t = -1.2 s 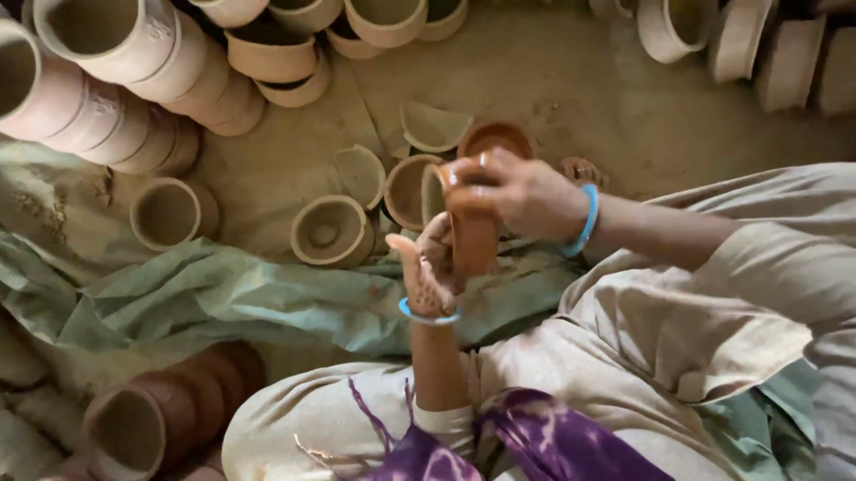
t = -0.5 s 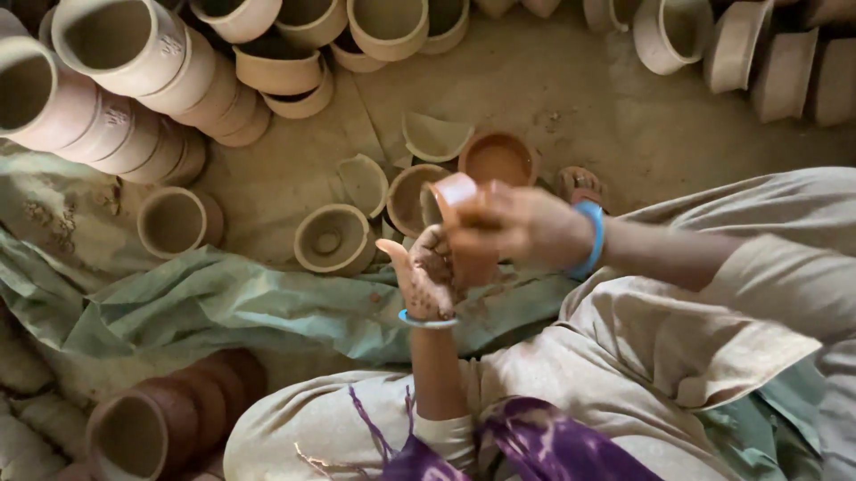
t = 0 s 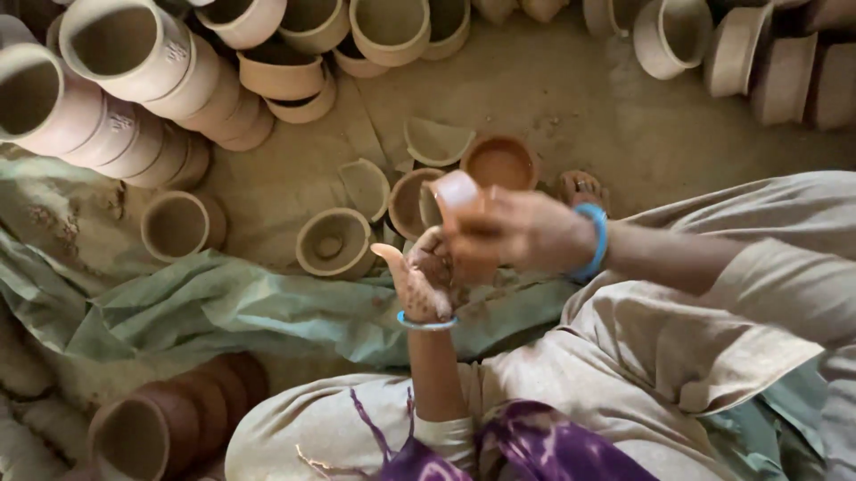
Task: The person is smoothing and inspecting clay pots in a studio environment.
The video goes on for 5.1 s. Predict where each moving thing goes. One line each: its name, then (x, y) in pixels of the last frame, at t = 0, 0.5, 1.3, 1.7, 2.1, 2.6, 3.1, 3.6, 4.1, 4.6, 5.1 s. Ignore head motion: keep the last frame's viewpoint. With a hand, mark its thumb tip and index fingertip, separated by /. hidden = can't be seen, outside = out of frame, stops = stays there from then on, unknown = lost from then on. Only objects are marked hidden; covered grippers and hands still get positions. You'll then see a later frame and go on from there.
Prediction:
clay pot with orange slip coating: (459, 224) (467, 239) (454, 238) (421, 214) (389, 186) (401, 174) (428, 196) stops
small orange-stained wiping cloth: (468, 227) (467, 176) (468, 174) (501, 147) (497, 154) (511, 143) (484, 155) (405, 170) (444, 193) (373, 225) (430, 165)
left hand: (379, 249)/(443, 240) (381, 262)/(453, 234) (349, 273)/(424, 239) (334, 255)/(380, 227) (368, 159)/(382, 162) (408, 181)/(406, 186) (446, 232)/(448, 218) (236, 277)/(233, 242) (209, 295)/(204, 266) (215, 286)/(215, 256) (226, 279)/(227, 249)
right hand: (489, 251)/(458, 246) (483, 192)/(456, 184) (477, 196)/(455, 176) (498, 166)/(486, 149) (490, 171)/(475, 148) (503, 157)/(489, 131) (482, 171)/(467, 147) (401, 181)/(400, 163) (448, 219)/(435, 211) (390, 234)/(373, 233) (432, 173)/(421, 171)

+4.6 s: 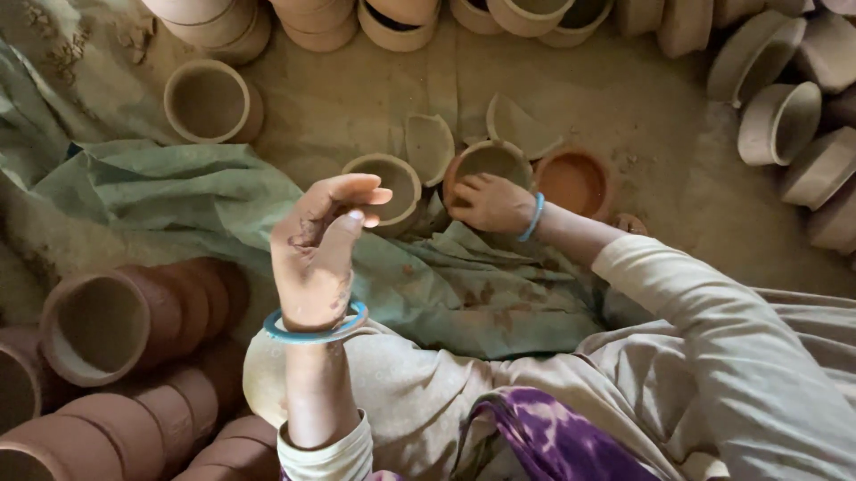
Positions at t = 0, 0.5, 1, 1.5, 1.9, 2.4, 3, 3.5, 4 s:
small orange-stained wiping cloth: (457, 198) (535, 161) (496, 173) (461, 195) (543, 163) (452, 180) (532, 214) (549, 151) outside
left hand: (353, 217)/(368, 183) (371, 214)/(391, 182) (381, 206)/(403, 171) (383, 196)/(400, 164) (393, 198)/(412, 163) (398, 198)/(415, 166) (400, 203)/(420, 168) (409, 214)/(426, 171) (523, 229)/(512, 195)
right hand: (471, 214)/(454, 206) (533, 170)/(522, 162) (500, 186)/(495, 165) (475, 201)/(458, 181) (549, 193)/(531, 183) (467, 200)/(452, 193) (528, 218)/(524, 204) (559, 170)/(560, 149) outside

